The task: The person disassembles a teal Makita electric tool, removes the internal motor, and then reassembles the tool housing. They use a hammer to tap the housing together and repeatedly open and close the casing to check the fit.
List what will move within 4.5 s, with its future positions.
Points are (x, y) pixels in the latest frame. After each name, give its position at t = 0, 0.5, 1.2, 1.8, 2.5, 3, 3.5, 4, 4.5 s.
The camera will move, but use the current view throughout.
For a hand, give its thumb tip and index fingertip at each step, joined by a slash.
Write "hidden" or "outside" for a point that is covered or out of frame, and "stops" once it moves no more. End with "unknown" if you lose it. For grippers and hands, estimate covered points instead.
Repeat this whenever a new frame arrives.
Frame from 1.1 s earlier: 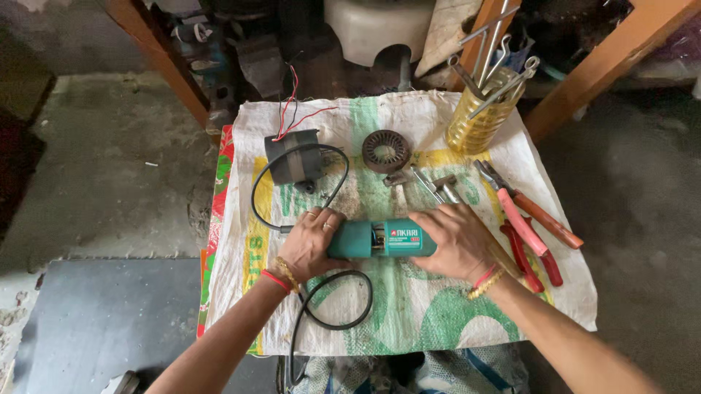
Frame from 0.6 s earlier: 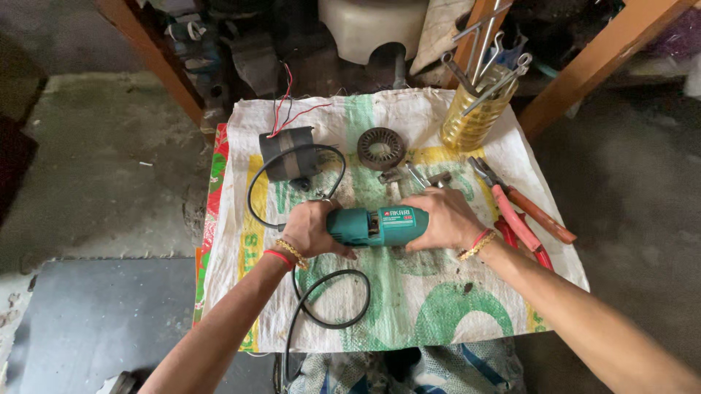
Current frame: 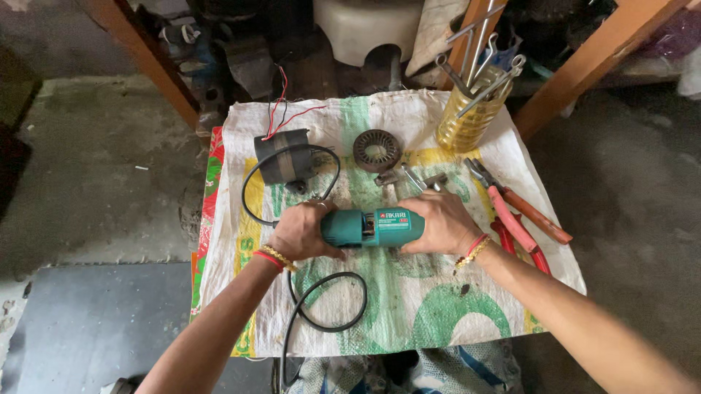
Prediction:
teal power tool body: (399, 227) (397, 224) (398, 227) (396, 218) (396, 226) (400, 237) (395, 237) (395, 240) (411, 250)
teal rear housing cover with black cord: (333, 228) (288, 227) (289, 230) (301, 227) (301, 230) (302, 231) (300, 229) (301, 231) (315, 233)
left hand: (341, 258)/(335, 210) (293, 258)/(292, 213) (287, 256)/(296, 224) (302, 251)/(302, 224) (301, 252)/(303, 226) (301, 253)/(302, 225) (303, 252)/(301, 224) (305, 250)/(307, 225) (328, 253)/(326, 218)
right hand: (405, 250)/(400, 210) (406, 251)/(399, 209) (406, 255)/(396, 213) (407, 239)/(397, 203) (405, 253)/(400, 206) (418, 253)/(405, 225) (387, 269)/(390, 213) (400, 266)/(394, 217) (411, 273)/(404, 225)

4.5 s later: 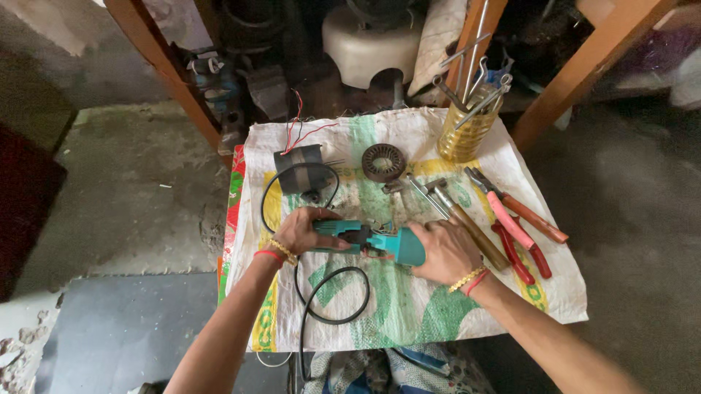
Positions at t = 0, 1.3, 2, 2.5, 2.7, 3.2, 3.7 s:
left hand: (343, 250)/(340, 222) (363, 267)/(343, 220) stops
right hand: (417, 267)/(409, 224) (372, 228)/(371, 215) (372, 233)/(372, 228) (373, 240)/(368, 232) (369, 242)/(369, 231) (368, 234)/(366, 221) (374, 221)/(370, 212)

